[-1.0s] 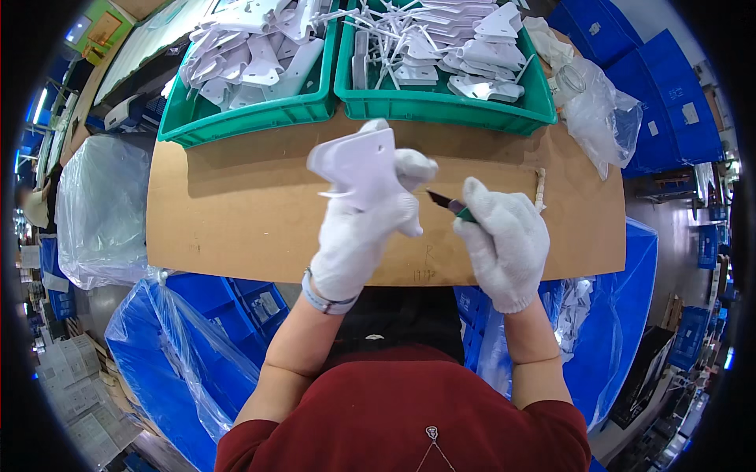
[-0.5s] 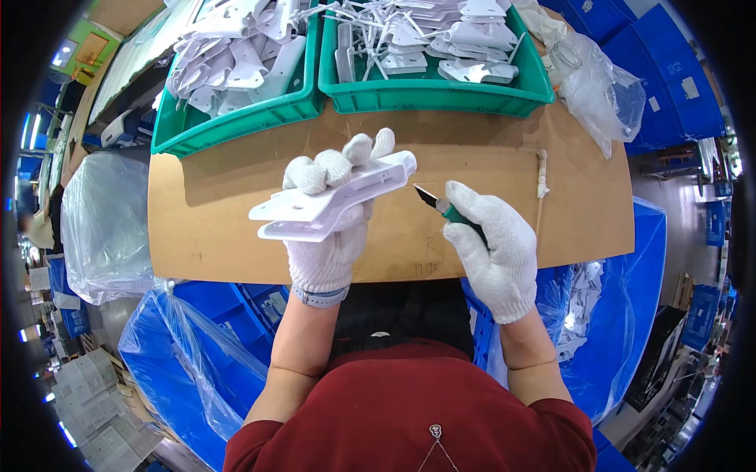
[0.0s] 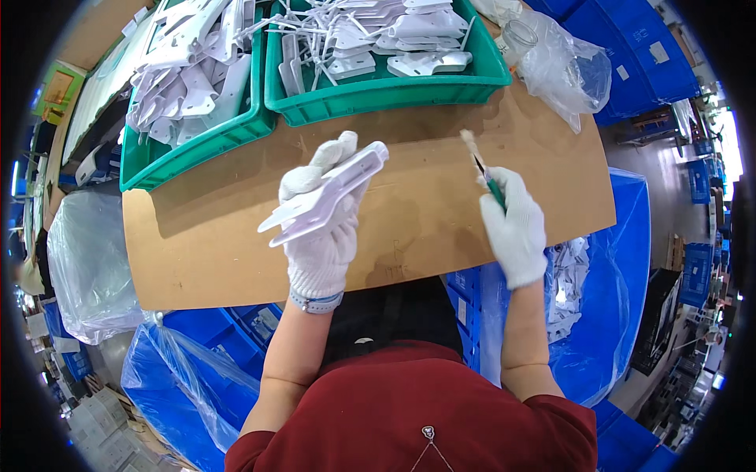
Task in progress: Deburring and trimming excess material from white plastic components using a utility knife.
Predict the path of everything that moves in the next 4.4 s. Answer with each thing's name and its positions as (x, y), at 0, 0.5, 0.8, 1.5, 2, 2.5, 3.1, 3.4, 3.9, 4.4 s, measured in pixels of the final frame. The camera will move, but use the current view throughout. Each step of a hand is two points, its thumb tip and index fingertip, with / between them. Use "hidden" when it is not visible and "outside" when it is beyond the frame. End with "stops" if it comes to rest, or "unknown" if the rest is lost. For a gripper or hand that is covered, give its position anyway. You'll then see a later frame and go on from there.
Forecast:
stack of white plastic brackets: (327, 195) (343, 194) (434, 193) hidden hidden hidden hidden hidden hidden hidden
green-handled utility knife: (491, 185) (443, 219) (562, 187) (466, 68) (449, 132) (424, 211) (377, 203) (372, 199) (444, 181) (531, 170)
wooden stick with cloth-wrapped tip: (480, 172) (420, 192) (554, 189) stops
stack of white plastic brackets: hidden hidden hidden hidden hidden (325, 171) (343, 172) (333, 172) (258, 212) (311, 226)
left hand: (306, 195)/(313, 182) (339, 208)/(322, 175) (439, 207)/(441, 183) (412, 200)/(420, 183) (357, 201)/(371, 183) (336, 175)/(315, 124) (374, 219)/(317, 135) (381, 208)/(313, 139) (301, 225)/(280, 167) (334, 250)/(297, 222)
right hand: (487, 197)/(491, 175) (432, 226)/(435, 191) (553, 199)/(570, 176) (462, 81)/(467, 58) (407, 46)/(396, 16) (390, 230)/(392, 196) (399, 220)/(376, 188) (399, 218)/(371, 185) (444, 198)/(445, 163) (518, 181)/(533, 159)

